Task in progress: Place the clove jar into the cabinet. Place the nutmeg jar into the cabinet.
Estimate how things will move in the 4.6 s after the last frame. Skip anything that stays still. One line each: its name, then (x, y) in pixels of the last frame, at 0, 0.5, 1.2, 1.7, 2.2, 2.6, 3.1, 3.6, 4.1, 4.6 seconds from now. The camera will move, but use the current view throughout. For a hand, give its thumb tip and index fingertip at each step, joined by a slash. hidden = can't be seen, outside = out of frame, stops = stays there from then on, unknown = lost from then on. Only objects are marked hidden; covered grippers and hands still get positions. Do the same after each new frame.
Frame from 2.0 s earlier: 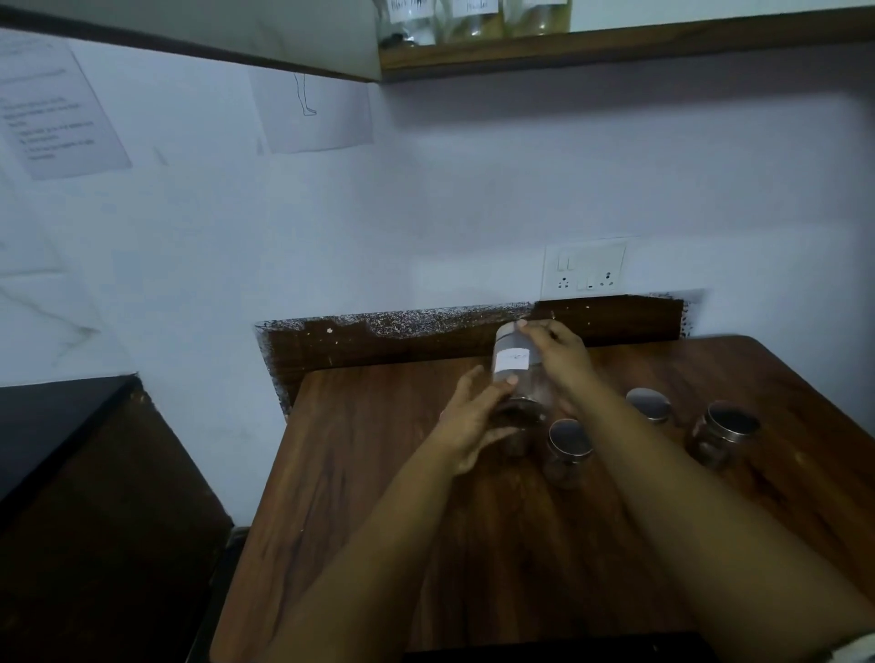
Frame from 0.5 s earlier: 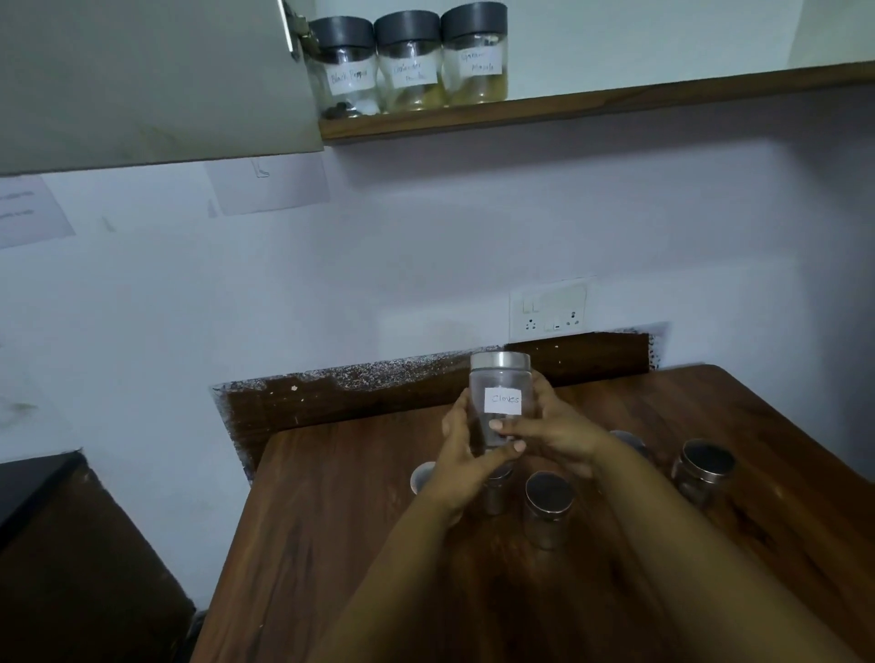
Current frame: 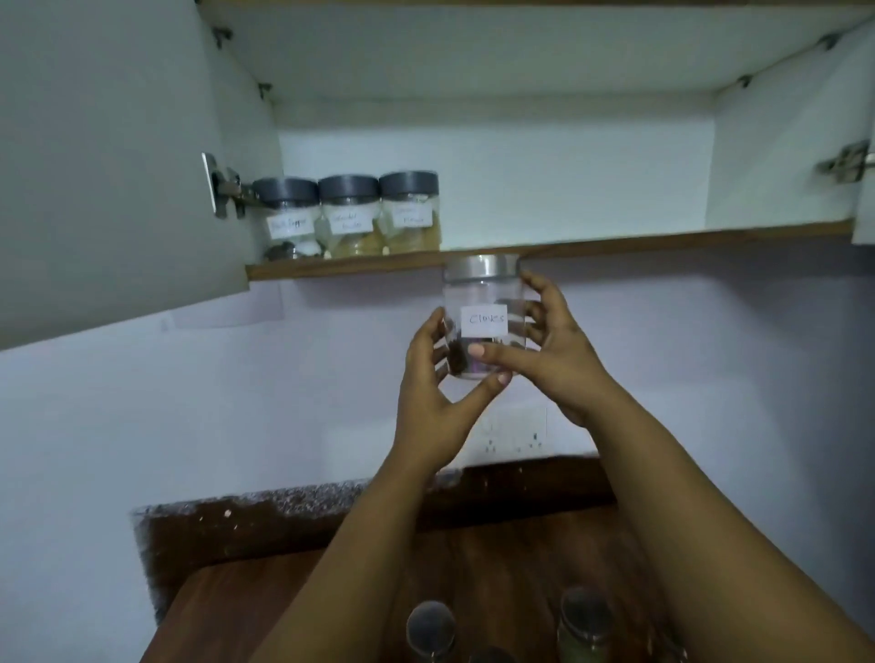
steel-lidded glass jar of cloves: (484, 316) (495, 200) (466, 204) stops
steel-lidded glass jar of light brown cinnamon: (492, 656) (492, 656) (492, 656) (492, 656) (492, 656) (492, 656) (492, 656) (492, 656) (492, 656) outside
left hand: (503, 374)/(446, 313) (512, 238)/(460, 205) (483, 252)/(437, 255) (480, 256)/(438, 257) (479, 257)/(439, 255) (479, 259)/(441, 257) (479, 276)/(444, 246) (406, 507)/(364, 477) outside/(373, 622) outside/(394, 617)
right hand: (476, 349)/(516, 270) (492, 225)/(521, 156) (464, 227)/(504, 186) (464, 234)/(503, 194) (463, 233)/(507, 191) (465, 236)/(512, 183) (507, 222)/(522, 227) (468, 458)/(482, 417) outside/(481, 635) outside/(479, 646)

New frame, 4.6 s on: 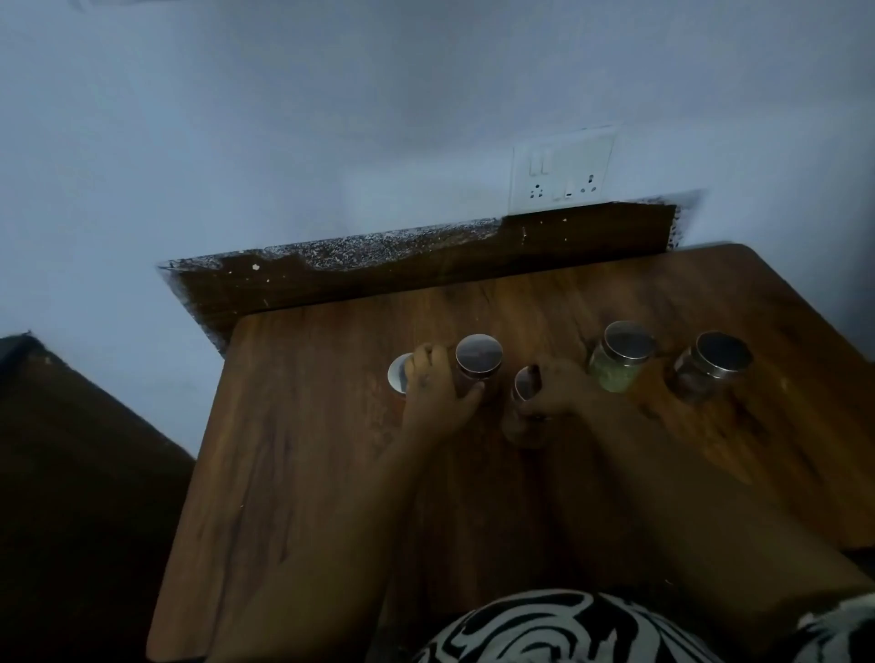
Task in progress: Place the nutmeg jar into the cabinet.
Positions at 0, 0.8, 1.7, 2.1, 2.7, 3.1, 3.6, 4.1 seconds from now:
steel-lidded glass jar of light brown cinnamon: (526, 405) (514, 352) (509, 303) (516, 301) (521, 294) (602, 95) outside outside
left hand: (480, 383)/(450, 350) (534, 391)/(503, 344) (492, 296)/(512, 310) (513, 305)/(519, 312) (539, 336)/(499, 275) (619, 160)/(556, 65) outside outside
right hand: (519, 411)/(528, 372) (514, 295)/(534, 320) (522, 251)/(501, 270) (521, 245)/(505, 261) (524, 249)/(518, 256) (577, 145)/(622, 70) outside outside

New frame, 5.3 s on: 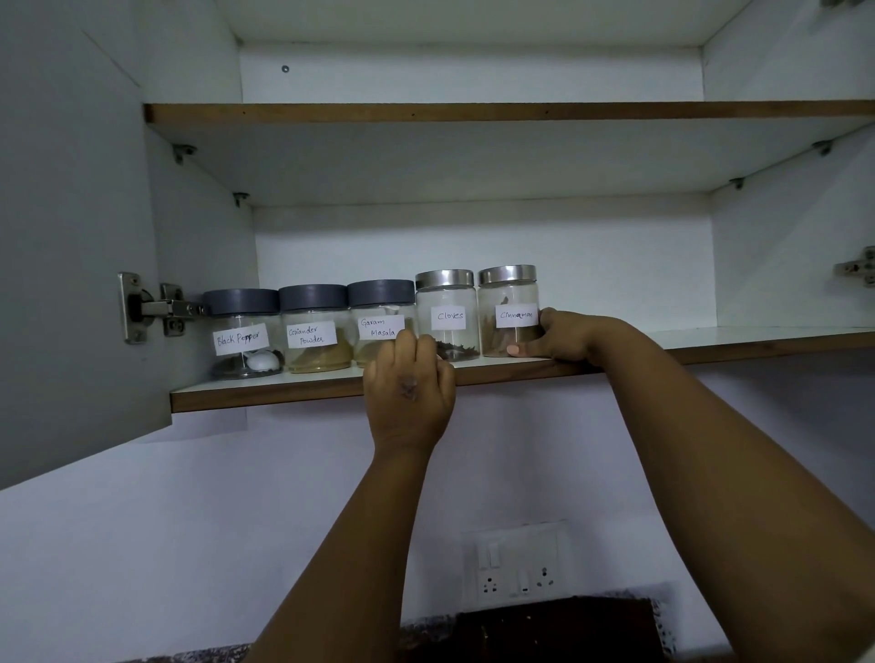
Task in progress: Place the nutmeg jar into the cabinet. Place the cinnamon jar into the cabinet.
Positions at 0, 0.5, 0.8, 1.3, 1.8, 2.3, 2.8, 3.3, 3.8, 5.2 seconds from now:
left hand: (429, 357)/(425, 362) (429, 357)/(425, 360) (429, 358)/(425, 361) (429, 356)/(425, 363) (405, 435)/(389, 401) outside outside outside outside outside
right hand: (507, 347)/(524, 326) (510, 348)/(527, 326) (512, 349)/(523, 328) (511, 349)/(563, 294) (507, 446)/(557, 389) outside outside outside outside outside

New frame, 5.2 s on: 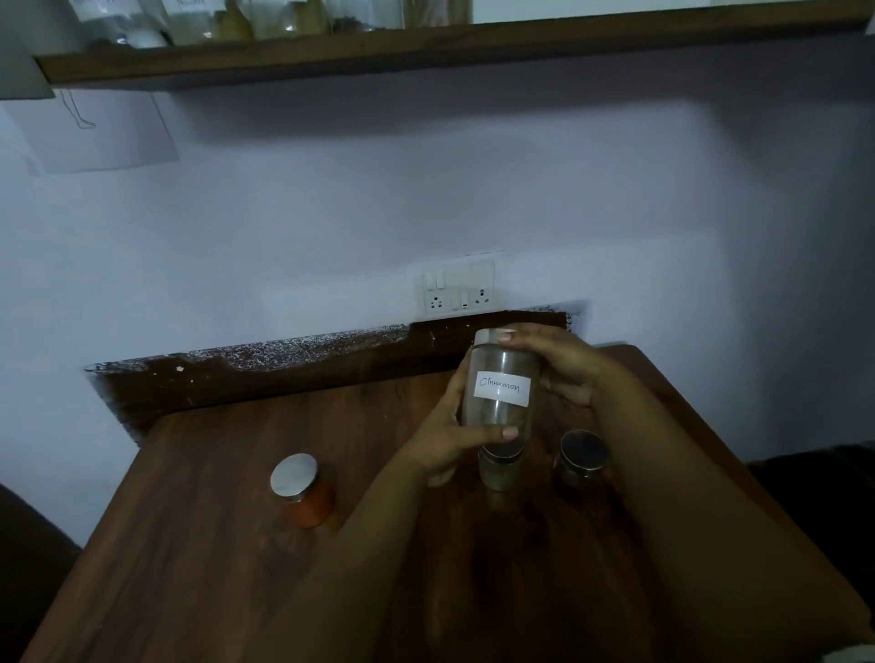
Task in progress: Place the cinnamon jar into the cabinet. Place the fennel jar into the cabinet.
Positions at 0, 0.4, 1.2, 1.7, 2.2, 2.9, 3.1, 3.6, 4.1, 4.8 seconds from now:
steel-lidded glass jar of dark cinnamon sticks: (500, 385) (537, 377) (547, 342) (555, 142) outside outside outside outside stops
left hand: (520, 441)/(485, 354) (560, 439)/(504, 351) (584, 402)/(526, 319) (585, 211)/(518, 88) outside (474, 10)/(428, 39) (477, 19)/(425, 41) (479, 25)/(425, 46) (467, 40)/(432, 43) (456, 449)/(424, 416)
right hand: (499, 338)/(485, 342) (538, 323)/(524, 331) (578, 275)/(533, 302) (610, 33)/(586, 28) outside outside outside outside outside (475, 434)/(498, 409)

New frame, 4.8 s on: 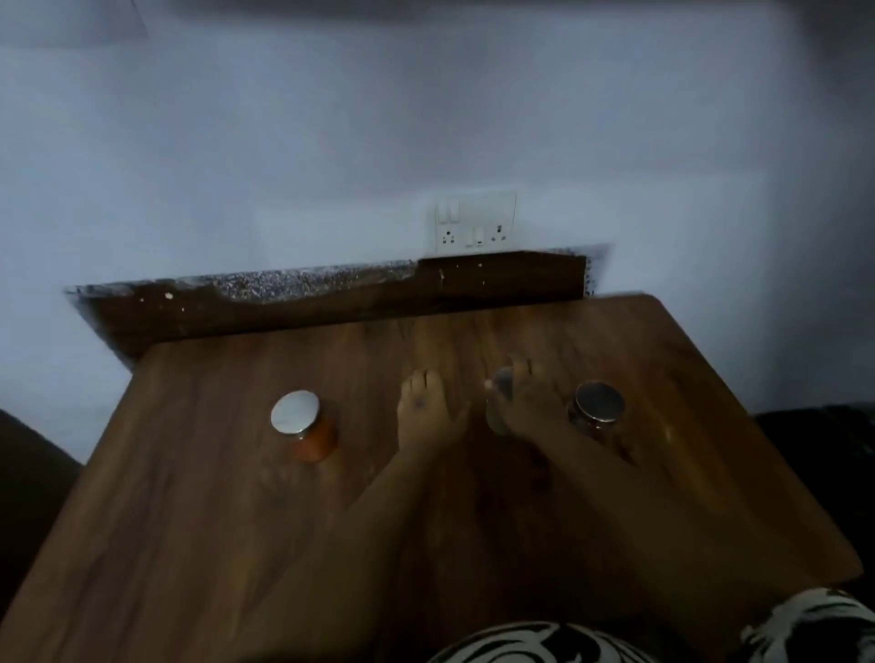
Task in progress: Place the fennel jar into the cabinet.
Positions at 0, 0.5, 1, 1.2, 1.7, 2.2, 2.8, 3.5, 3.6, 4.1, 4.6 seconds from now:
steel-lidded glass jar of green fennel: (503, 398) (498, 411) (490, 369) (487, 362) (501, 339) (505, 319) (505, 301) (650, 74) outside outside outside
left hand: (467, 398)/(435, 362) (453, 426)/(423, 383) (459, 362)/(475, 370) (474, 375)/(469, 359) (510, 382)/(472, 313) (513, 363)/(475, 299) (527, 345)/(472, 286) (669, 127)/(629, 29) (716, 58)/outside outside outside
right hand: (488, 383)/(513, 357) (479, 403)/(495, 368) (498, 334)/(488, 339) (497, 317)/(487, 323) (500, 289)/(496, 296) (504, 265)/(498, 279) (518, 241)/(504, 276) outside/(666, 38) outside outside outside

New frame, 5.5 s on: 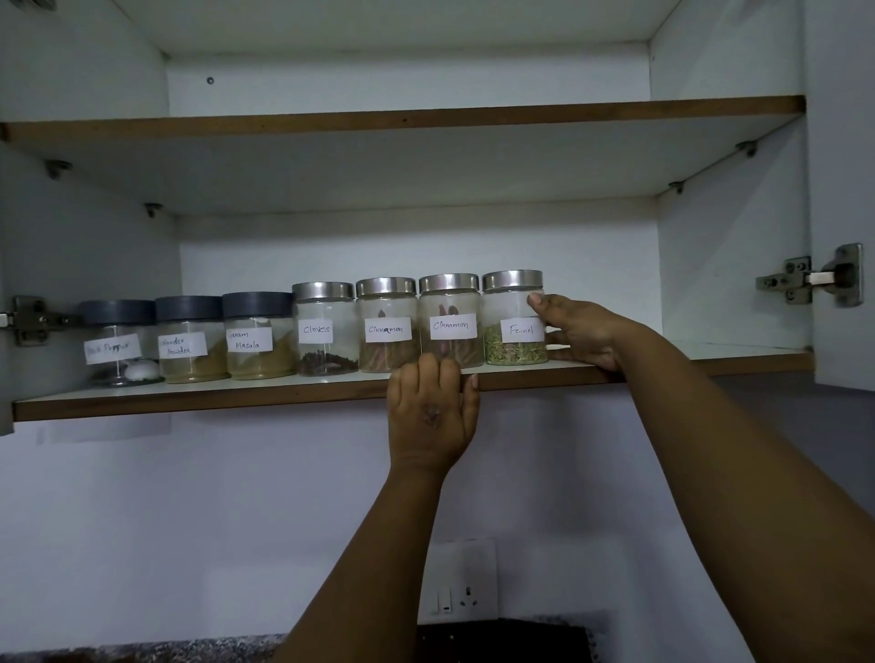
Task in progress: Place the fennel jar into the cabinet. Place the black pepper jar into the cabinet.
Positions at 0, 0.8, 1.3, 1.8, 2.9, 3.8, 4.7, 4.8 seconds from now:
steel-lidded glass jar of black pepper: outside outside outside outside outside outside (598, 436) (619, 357)
left hand: (461, 373)/(444, 381) (468, 397)/(449, 372) outside outside outside outside (587, 516)/(538, 433) (611, 429)/(561, 358)
right hand: (529, 296)/(522, 305) (522, 379)/(543, 339) outside outside outside outside (600, 525)/(622, 398) (623, 445)/(650, 324)

